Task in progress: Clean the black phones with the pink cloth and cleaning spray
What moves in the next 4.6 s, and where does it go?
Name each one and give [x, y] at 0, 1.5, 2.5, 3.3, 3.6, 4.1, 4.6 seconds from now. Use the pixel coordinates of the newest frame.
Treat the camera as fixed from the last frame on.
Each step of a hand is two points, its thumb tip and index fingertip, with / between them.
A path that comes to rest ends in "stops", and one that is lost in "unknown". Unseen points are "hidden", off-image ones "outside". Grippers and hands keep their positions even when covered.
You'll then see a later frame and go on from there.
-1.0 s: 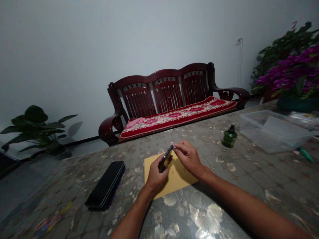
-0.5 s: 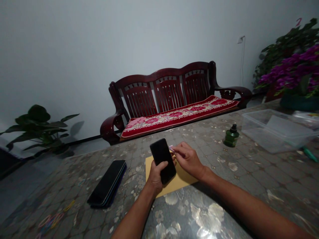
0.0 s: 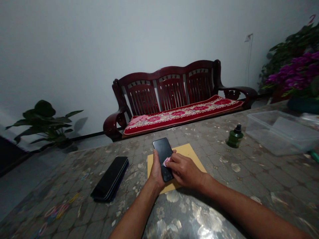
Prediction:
black phone: [163, 159] [164, 171] [210, 146] [209, 142] [209, 142] [209, 143] [211, 146]
pink cloth: [167, 161] [182, 170] stops
left hand: [157, 149]/[173, 152] [163, 150]/[176, 165] [175, 163]/[176, 155] [175, 166]/[177, 157] stops
right hand: [171, 170]/[165, 167] [174, 169]/[163, 154] [215, 154]/[220, 141] [207, 148]/[218, 143] [207, 148]/[218, 142] [208, 149]/[217, 142] [228, 144]/[242, 138]

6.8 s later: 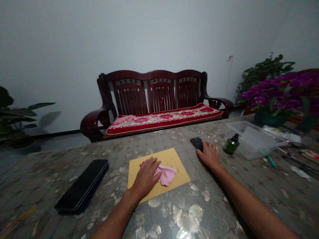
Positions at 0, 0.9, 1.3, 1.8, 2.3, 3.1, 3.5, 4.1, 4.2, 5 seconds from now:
black phone: [199, 145] [207, 148] stops
pink cloth: [166, 175] [159, 177] [156, 165] [152, 167] [152, 168] [159, 160] [168, 152] [167, 153] [167, 153] [160, 160]
phone with silver patterned back: [84, 183] [84, 183] [84, 183] [84, 183] [91, 181] [100, 174] [149, 169] [148, 172] [149, 172] [145, 175]
left hand: [158, 172]/[161, 163] [156, 171]/[156, 157] [150, 164]/[148, 154] [124, 166]/[116, 152] [100, 181]/[92, 167] [110, 173]/[100, 156] [153, 168]/[143, 155] [154, 168]/[145, 159] [154, 168]/[144, 158] [139, 198]/[144, 178]
right hand: [199, 150]/[202, 142] [162, 181]/[158, 169] [159, 165]/[155, 164] [158, 168]/[152, 168] [158, 169]/[152, 168] [159, 159]/[155, 159] [167, 151]/[164, 151] [166, 153]/[163, 152] [165, 153]/[163, 152] [158, 158]/[158, 160]

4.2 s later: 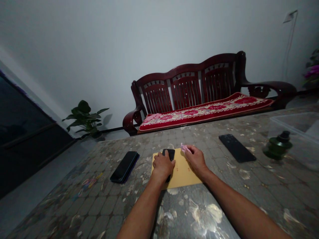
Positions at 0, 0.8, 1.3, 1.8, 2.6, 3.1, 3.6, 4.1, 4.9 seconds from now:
pink cloth: [185, 149] [179, 155] [176, 152] [171, 154] [167, 162] [168, 160] [168, 162] [168, 152] [164, 154]
phone with silver patterned back: [167, 164] [162, 165] [160, 166] [160, 165] [158, 166] [159, 166] stops
left hand: [174, 161]/[166, 152] [161, 184]/[164, 168] [163, 184]/[164, 173] [166, 183]/[165, 174] [164, 182]/[166, 175] [166, 183]/[167, 178] stops
right hand: [183, 149]/[182, 148] [176, 153]/[177, 155] [174, 151]/[176, 153] [175, 155]/[174, 155] [169, 163]/[169, 164] [169, 161]/[170, 162] [171, 163]/[170, 163] [169, 153]/[170, 153] [164, 154]/[165, 154]

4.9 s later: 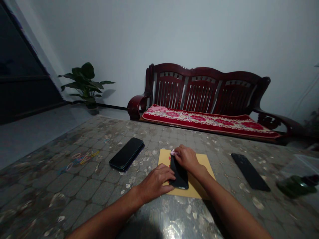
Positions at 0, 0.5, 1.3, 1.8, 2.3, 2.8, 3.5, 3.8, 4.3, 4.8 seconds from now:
pink cloth: [173, 153] [172, 159] [175, 159] [177, 161] [175, 166] [174, 180] [177, 185] [183, 172] [181, 166] [178, 149]
left hand: [173, 187]/[176, 181] [174, 186]/[176, 182] [172, 186]/[173, 184] [172, 185]/[172, 184] [171, 186]/[169, 183] [170, 185]/[173, 174] stops
right hand: [174, 154]/[174, 154] [175, 160]/[173, 160] [178, 162]/[177, 163] [180, 162]/[179, 163] [179, 169]/[178, 169] [179, 181]/[178, 181] [183, 188]/[181, 188] [188, 173]/[185, 173] [185, 169]/[182, 168] [180, 151]/[180, 151]

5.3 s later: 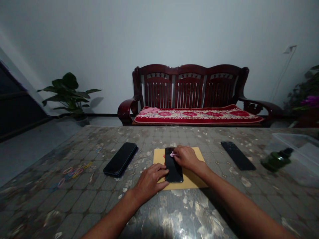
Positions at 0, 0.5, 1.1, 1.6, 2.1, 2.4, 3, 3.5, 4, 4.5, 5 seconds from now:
pink cloth: [173, 154] [180, 158] [182, 160] [185, 163] [191, 146] [189, 145] [187, 150] [185, 151] [194, 150] [188, 150] [187, 151]
phone with silver patterned back: [173, 165] [174, 164] [174, 162] [174, 159] [174, 157] [175, 158] [177, 161] [175, 158] [179, 155] [176, 165] [176, 168]
left hand: [165, 182]/[169, 172] [169, 175]/[168, 172] [184, 177]/[172, 159] [176, 178]/[176, 161] [166, 172]/[176, 159] [166, 171]/[178, 161] [170, 171]/[178, 163] [169, 165]/[174, 166] [173, 164]/[173, 162] [176, 171]/[174, 151] [174, 183]/[176, 160]
right hand: [175, 156]/[174, 156] [181, 158]/[181, 161] [183, 159]/[184, 164] [181, 157]/[182, 160] [190, 146]/[189, 148] [190, 145]/[187, 147] [189, 151]/[186, 153] [188, 150]/[185, 152] [191, 143]/[191, 149] [187, 149]/[187, 153] [186, 150]/[185, 153]

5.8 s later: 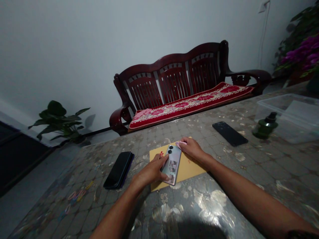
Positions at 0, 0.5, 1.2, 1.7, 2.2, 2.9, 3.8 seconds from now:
pink cloth: [180, 144] [180, 144] [174, 149] [174, 154] [176, 153] [173, 149] [173, 150]
left hand: [167, 180]/[170, 155] [170, 181]/[171, 158] [172, 181]/[170, 157] [174, 182]/[172, 158] stops
right hand: [179, 144]/[179, 146] [179, 144]/[179, 147] [177, 150]/[175, 152] [176, 153]/[175, 156] [178, 153]/[176, 155] [175, 149]/[174, 152] [175, 150]/[173, 151]

